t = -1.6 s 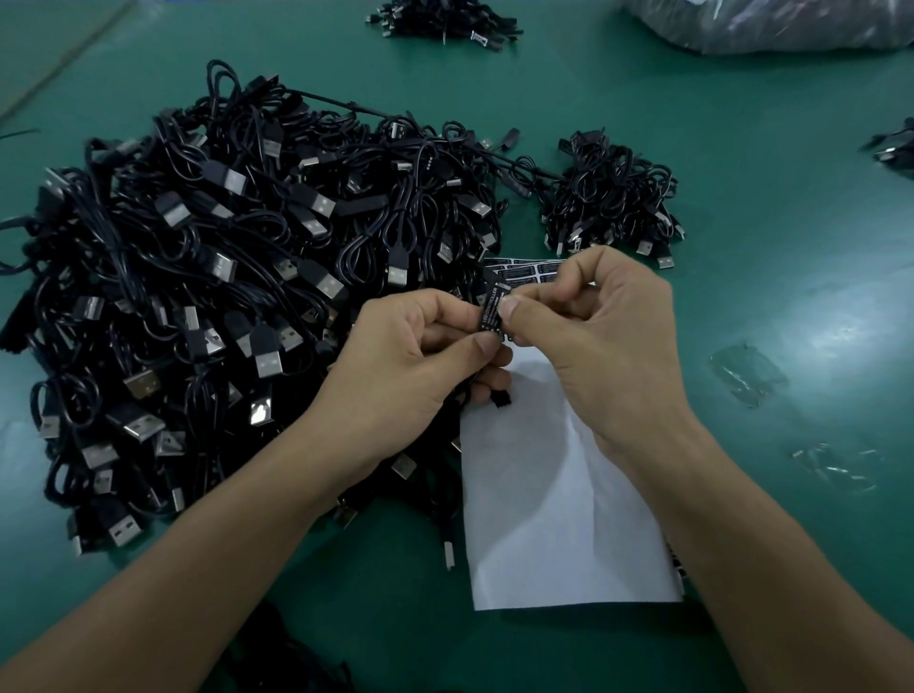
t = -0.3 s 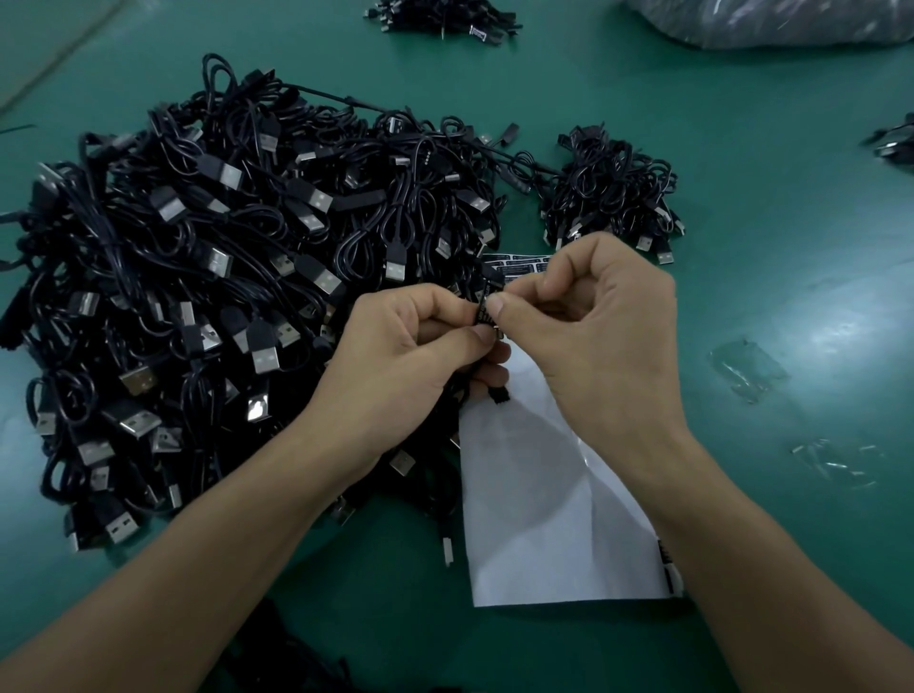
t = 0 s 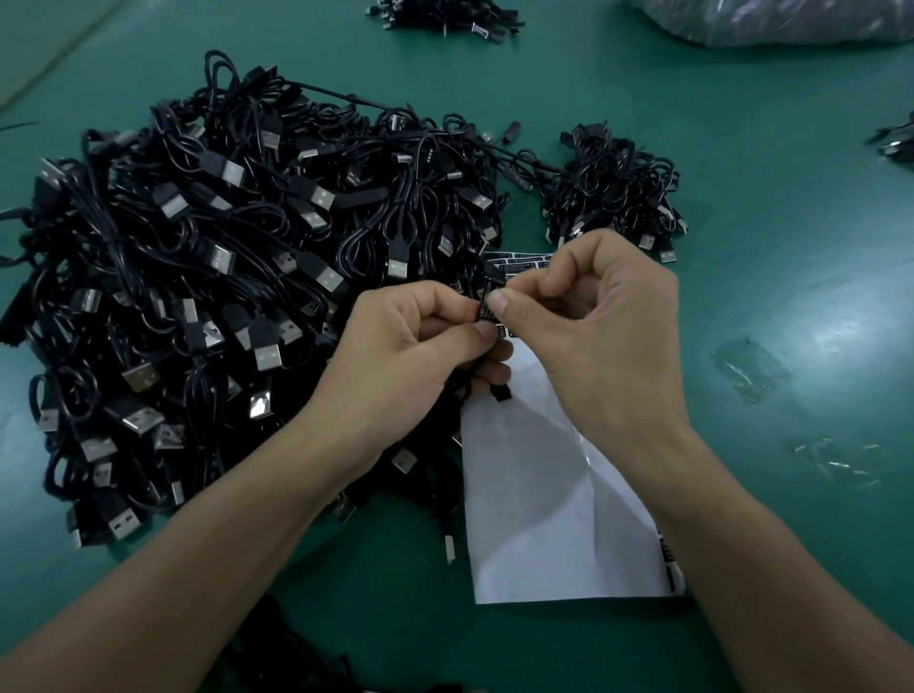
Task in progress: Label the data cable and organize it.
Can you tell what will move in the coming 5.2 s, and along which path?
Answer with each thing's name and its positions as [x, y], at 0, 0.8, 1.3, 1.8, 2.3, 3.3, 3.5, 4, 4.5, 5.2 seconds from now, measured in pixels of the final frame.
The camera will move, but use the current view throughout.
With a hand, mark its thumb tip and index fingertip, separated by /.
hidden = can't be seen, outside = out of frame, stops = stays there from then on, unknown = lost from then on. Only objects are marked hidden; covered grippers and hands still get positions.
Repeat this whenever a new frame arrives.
bundled black USB cable: [461, 374] [462, 374] [462, 375] [464, 377] [463, 377] [464, 377] [465, 375] [465, 361] [468, 354] [434, 331]
small black label sticker: [488, 302] [494, 294] [493, 295] [489, 304] [495, 300] [506, 294] [503, 304] [505, 304] [499, 293] [433, 225]
left hand: [485, 331]/[493, 338] [486, 326]/[490, 323] [491, 326]/[492, 327] [490, 330]/[493, 333] [490, 326]/[491, 334] [492, 313]/[488, 340] [496, 316]/[501, 324] [502, 331]/[508, 301] [494, 328]/[501, 310] [444, 269]/[422, 239]
right hand: [496, 302]/[546, 293] [496, 296]/[548, 288] [494, 298]/[548, 289] [500, 304]/[558, 296] [485, 294]/[555, 279] [543, 255]/[509, 279] [516, 293]/[489, 276] [524, 294]/[519, 273] [523, 279]/[528, 264] [396, 399]/[447, 338]

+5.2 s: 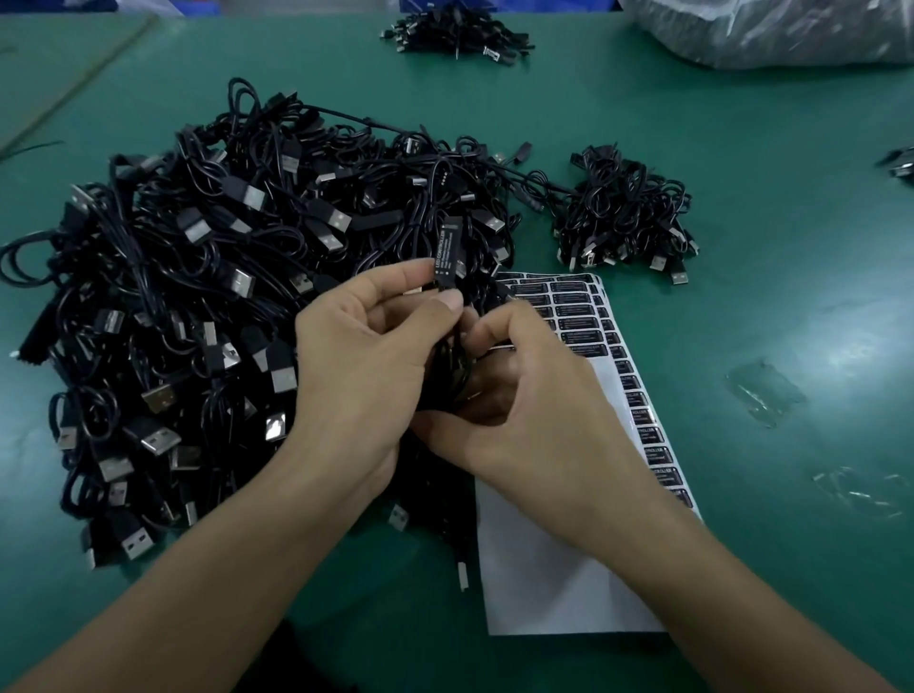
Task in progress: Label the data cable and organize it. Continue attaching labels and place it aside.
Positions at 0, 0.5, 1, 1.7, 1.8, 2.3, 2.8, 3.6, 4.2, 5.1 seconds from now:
bundled black USB cable: [450, 357] [508, 330] [610, 185] [609, 185] [609, 185] hidden hidden hidden hidden hidden
bundled black USB cable: hidden hidden [344, 228] [323, 221] [317, 206] [431, 161] [392, 323] [461, 429] [450, 426] [490, 346]
bundled black USB cable: hidden hidden hidden hidden hidden hidden hidden [386, 242] [326, 261] [326, 261]
white sheet of black labels: [566, 472] [566, 472] [566, 472] [566, 472] [566, 472] [566, 472] [566, 472] [566, 472] [566, 472] [578, 441]
small black label sticker: [448, 250] [497, 201] hidden hidden hidden hidden hidden hidden hidden hidden
left hand: [459, 292]/[437, 263] [444, 288]/[441, 274] [446, 296]/[449, 294] [476, 329]/[487, 341] [473, 329]/[484, 339] [324, 221]/[447, 240] [321, 183]/[454, 227] [509, 363]/[547, 395] [519, 348]/[545, 374] [539, 340]/[488, 328]
right hand: [410, 422]/[462, 362] [503, 324]/[521, 286] [625, 162]/[625, 177] [299, 215]/[337, 241] [306, 199]/[320, 213] [516, 244]/[499, 238] [497, 362]/[503, 398] [448, 179]/[458, 175] [549, 265]/[531, 266] [534, 366]/[542, 316]

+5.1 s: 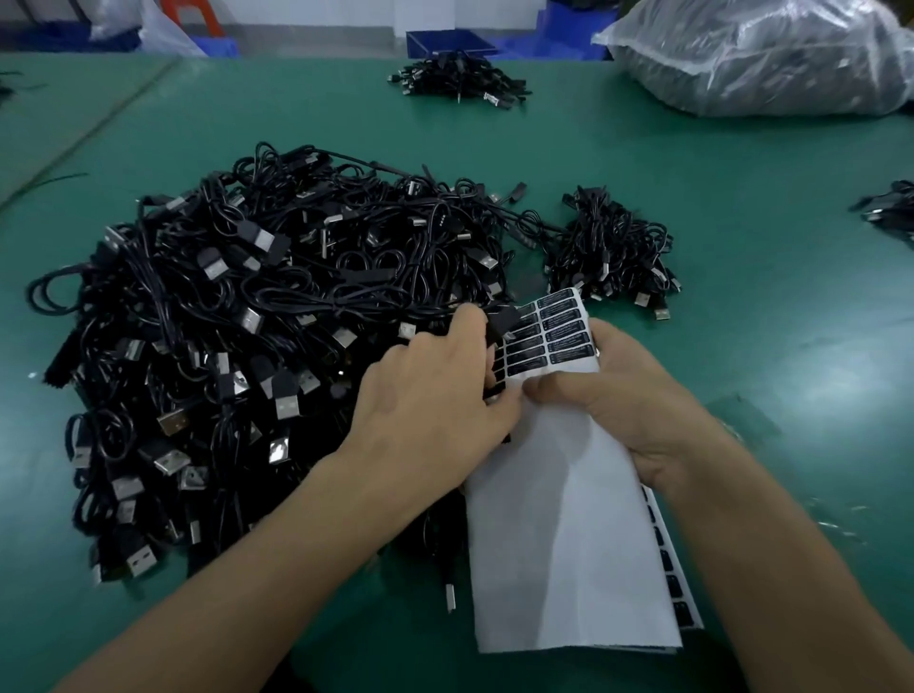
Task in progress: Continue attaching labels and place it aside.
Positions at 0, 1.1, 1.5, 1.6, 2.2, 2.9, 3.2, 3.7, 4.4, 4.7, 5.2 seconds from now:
bundled black USB cable: [478, 379] [462, 379] [457, 373] [443, 367] [411, 351] [456, 396] [462, 418] [463, 429] [463, 437] [465, 442] [469, 445]
white sheet of black labels: [560, 469] [559, 469] [556, 471] [558, 474] [553, 491] stops
small black label sticker: hidden hidden hidden [483, 376] [493, 358] [507, 343] [513, 349] [509, 335] [509, 341] [507, 344] [506, 347]
left hand: [526, 372]/[478, 361] [497, 370]/[457, 370] [479, 368]/[447, 366] [467, 363]/[440, 362] [473, 340]/[420, 333] [453, 334]/[488, 362] [476, 345]/[498, 350] [487, 360]/[510, 349] [490, 379]/[512, 366] stops
right hand: [523, 396]/[531, 349] [526, 394]/[533, 340] [525, 394]/[534, 347] [527, 390]/[549, 326] [486, 379]/[492, 341] [503, 353]/[510, 319] [505, 350]/[503, 331] [513, 341]/[511, 319] [515, 342]/[572, 330] [510, 345]/[570, 336] [513, 350]/[571, 338]

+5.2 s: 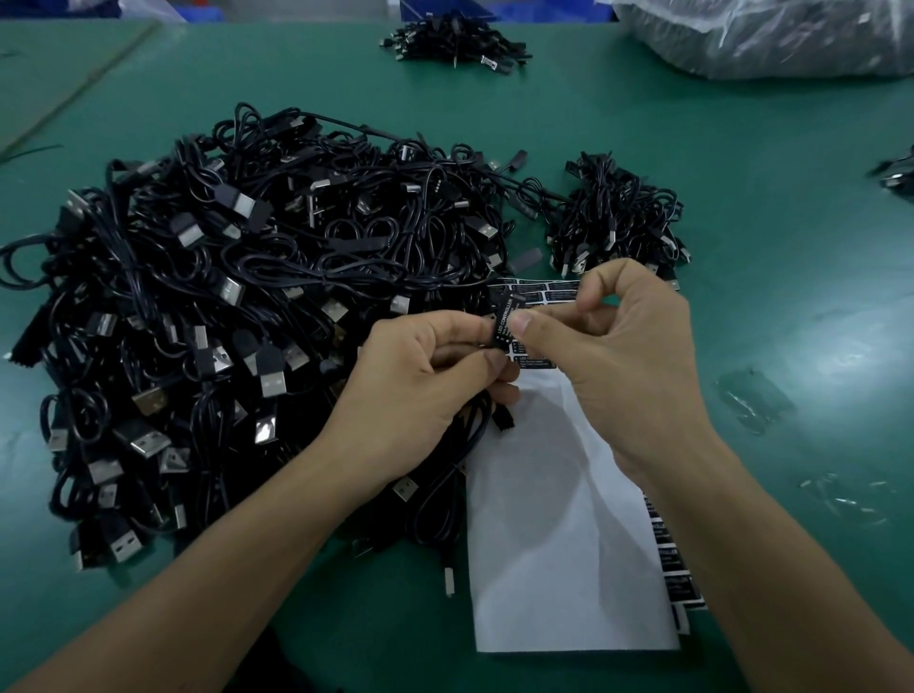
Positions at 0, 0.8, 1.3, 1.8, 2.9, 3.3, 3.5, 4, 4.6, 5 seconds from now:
right hand: [514, 321]/[577, 308] [514, 322]/[572, 311] [516, 322]/[569, 312] [516, 326]/[568, 316] [510, 330]/[560, 328] [503, 329]/[562, 327] [511, 329]/[559, 322] [511, 325]/[560, 315] [511, 323]/[567, 325] [514, 328]/[573, 325]

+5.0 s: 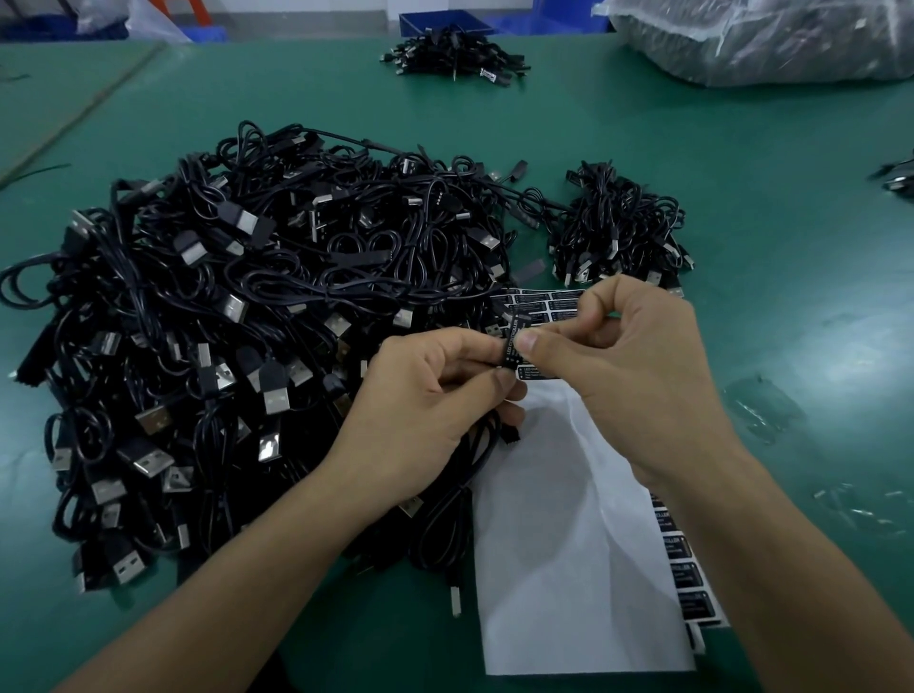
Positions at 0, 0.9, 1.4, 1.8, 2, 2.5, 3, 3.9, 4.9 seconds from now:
bundled black USB cable: [471, 443] [473, 444] [473, 447] [473, 446] [473, 446] [466, 448] [460, 464] [457, 459] [465, 410]
small black label sticker: [514, 342] [515, 343] [514, 346] [514, 346] [513, 347] hidden hidden [512, 350] [477, 312]
left hand: [510, 376]/[522, 361] [513, 379]/[525, 363] [516, 380]/[526, 363] [514, 380]/[528, 362] [512, 380]/[525, 363] [496, 363]/[516, 368] [501, 369]/[518, 371] [484, 363]/[523, 368] [479, 333]/[490, 351]
right hand: [518, 340]/[577, 336] [517, 340]/[562, 329] [518, 342]/[565, 331] [520, 341]/[570, 331] [519, 343]/[566, 334] [507, 350]/[572, 355] [490, 344]/[507, 320] [531, 326]/[519, 320] [483, 360]/[506, 336]

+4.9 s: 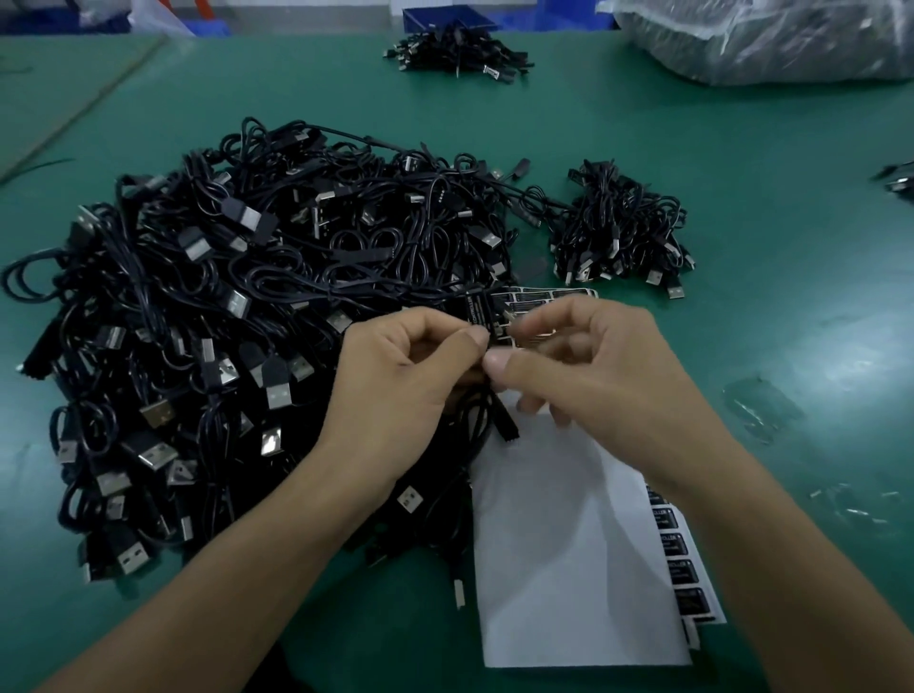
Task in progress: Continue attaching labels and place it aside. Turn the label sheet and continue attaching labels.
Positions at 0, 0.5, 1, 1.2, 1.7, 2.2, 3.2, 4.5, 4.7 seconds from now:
bundled black USB cable: [466, 407] [465, 388] [604, 294] [646, 203] hidden hidden hidden hidden hidden
bundled black USB cable: [323, 281] [323, 281] [323, 281] [323, 281] [323, 281] [328, 244] [386, 288] [469, 365] [475, 361]
white sheet of black labels: [564, 479] [564, 479] [564, 479] [564, 479] [564, 479] [564, 479] [564, 479] [564, 479] [566, 460]
small black label sticker: [478, 310] [454, 289] [597, 201] [645, 135] hidden hidden hidden hidden hidden
left hand: [481, 331]/[491, 349] [455, 309]/[474, 338] [440, 322]/[475, 337] [446, 325]/[478, 340] [452, 338]/[486, 353] [479, 346]/[491, 365] [343, 279]/[402, 284] [475, 376]/[505, 370] [501, 334]/[522, 360]
right hand: [484, 358]/[508, 334] [457, 422]/[474, 398] [587, 274]/[564, 274] [646, 170]/[641, 168] [537, 151]/[538, 162] [368, 229]/[373, 255] [506, 360]/[499, 357] [594, 315]/[592, 305] [575, 347]/[579, 305]

